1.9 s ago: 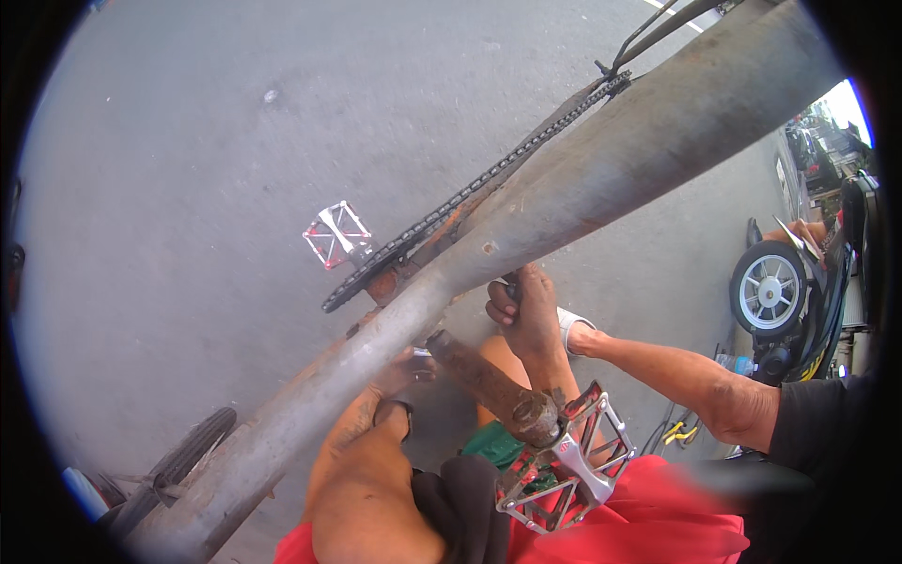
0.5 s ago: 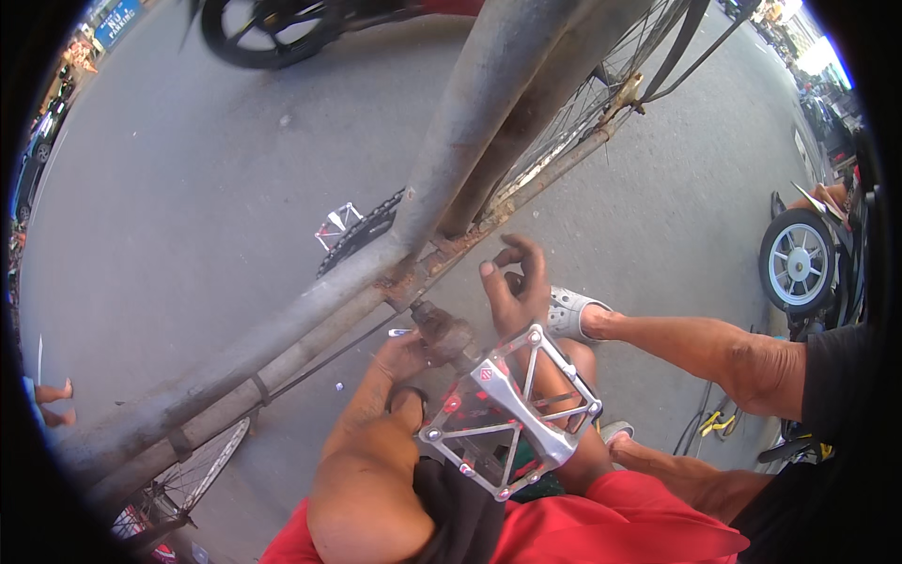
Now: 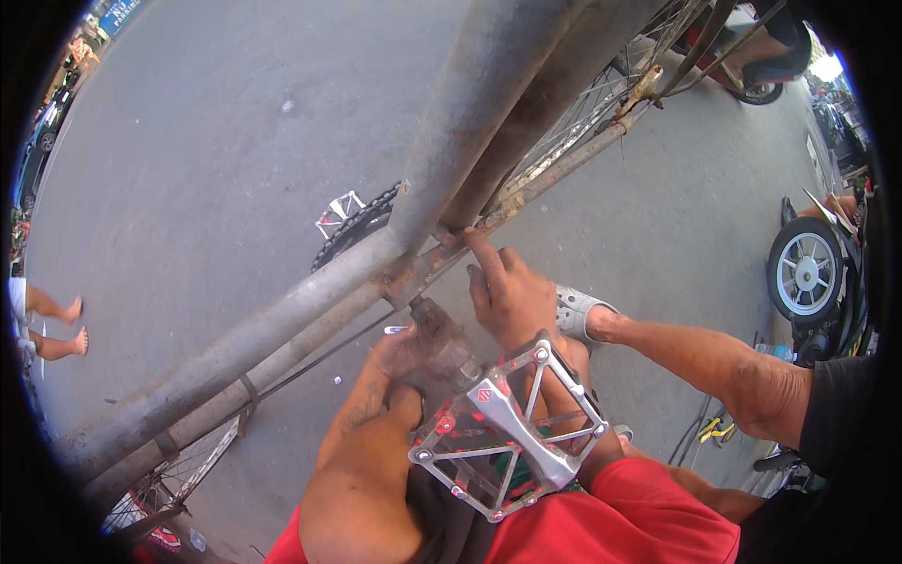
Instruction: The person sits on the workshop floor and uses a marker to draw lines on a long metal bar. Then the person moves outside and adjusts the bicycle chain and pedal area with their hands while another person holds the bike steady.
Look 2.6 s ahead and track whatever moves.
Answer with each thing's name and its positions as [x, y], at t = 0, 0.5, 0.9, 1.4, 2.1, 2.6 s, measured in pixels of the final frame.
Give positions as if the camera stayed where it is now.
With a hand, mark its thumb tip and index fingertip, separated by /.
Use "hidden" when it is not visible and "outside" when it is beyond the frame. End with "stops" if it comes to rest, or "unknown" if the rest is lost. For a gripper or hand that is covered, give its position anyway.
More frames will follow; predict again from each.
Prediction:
white marker pen: [397, 330] [396, 331] [397, 330] [406, 331] [409, 331] [416, 330]
right hand: [473, 277]/[469, 227] [466, 283]/[465, 234] [496, 263]/[506, 211] [504, 238]/[490, 209] [485, 244]/[481, 212] [487, 248]/[494, 224]

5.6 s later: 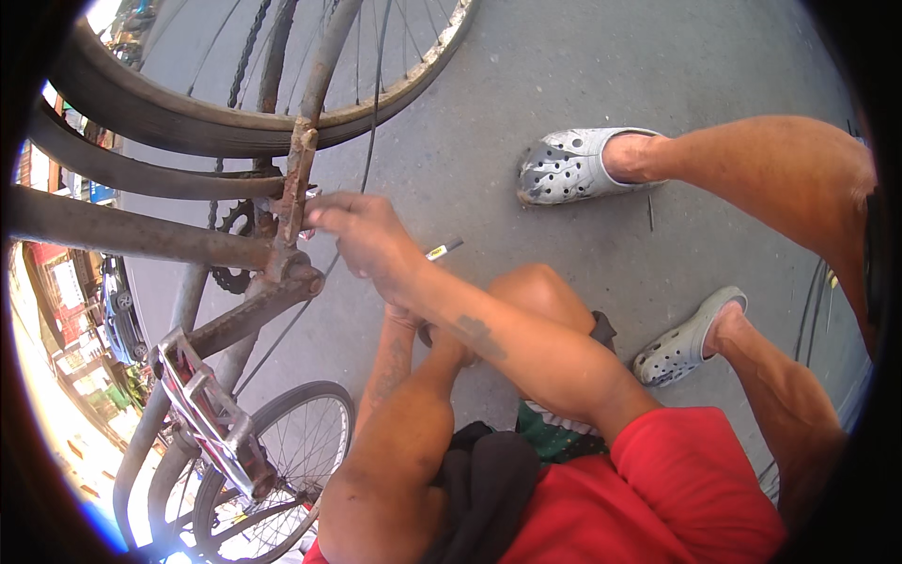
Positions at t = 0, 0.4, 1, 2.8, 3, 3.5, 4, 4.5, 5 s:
white marker pen: hidden [396, 274] [396, 274] [499, 387] [497, 389] [491, 391] [490, 388] [489, 381] [481, 380]
right hand: [319, 215]/[304, 214] [328, 178]/[317, 171] [328, 189]/[323, 170] [325, 195]/[305, 220] [321, 207]/[303, 230] [334, 189]/[311, 236] [344, 246]/[302, 282] [363, 246]/[314, 289] [381, 248]/[324, 277]

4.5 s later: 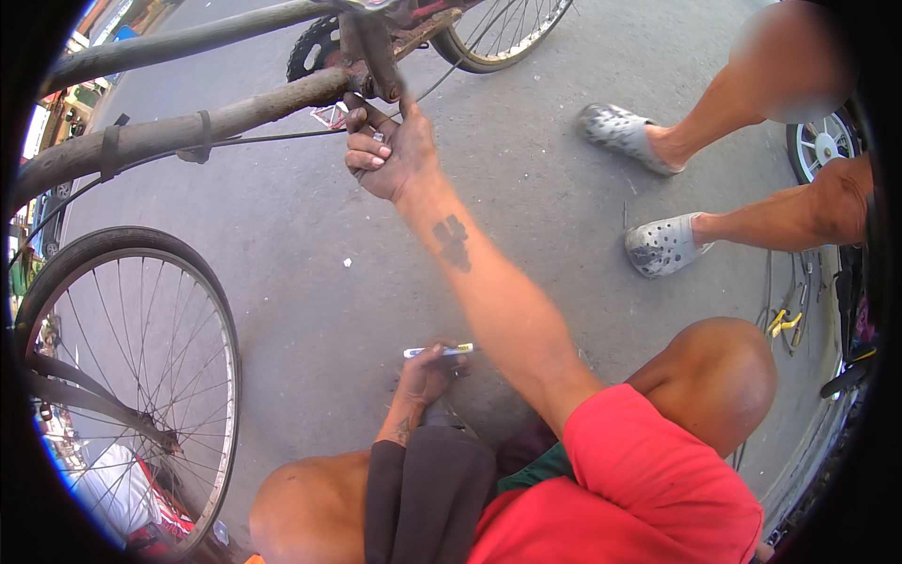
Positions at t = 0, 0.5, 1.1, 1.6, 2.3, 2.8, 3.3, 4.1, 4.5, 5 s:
white marker pen: [437, 351] [424, 352] [428, 351] [453, 350] [461, 210] [500, 257] [487, 222] [366, 208] [370, 205] [379, 204]
black marker cap: hidden hidden hidden [493, 346] [467, 247] [491, 294] [465, 266] [438, 206] [421, 168] [446, 167]
left hand: [434, 348]/[456, 343] [445, 347]/[464, 334] [452, 346]/[470, 333] [451, 347]/[466, 345] [451, 215]/[445, 196] [413, 132]/[381, 92] [422, 133]/[394, 97] [390, 182]/[401, 174] [374, 181]/[390, 180] [386, 177]/[403, 185]
right hand: [409, 93]/[350, 96] [413, 116]/[363, 96] [412, 115]/[365, 94] [426, 95]/[370, 108] [433, 170]/[436, 176] [481, 193]/[489, 205] [476, 144]/[481, 162] [429, 132]/[438, 113] [420, 139]/[422, 153] [417, 134]/[444, 173]

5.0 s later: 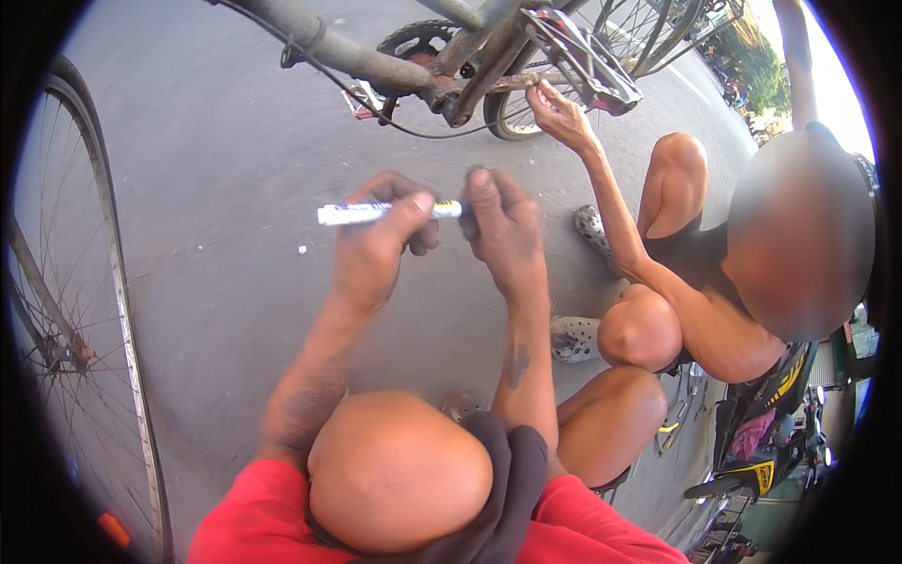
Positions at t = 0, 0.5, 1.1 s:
white marker pen: [390, 213] [473, 334] [535, 145]
left hand: [424, 195]/[429, 208] [391, 60]/[377, 216] [547, 144]/[541, 107]
right hand: [464, 167]/[457, 211] [637, 312]/[647, 271] [626, 427]/[626, 435]

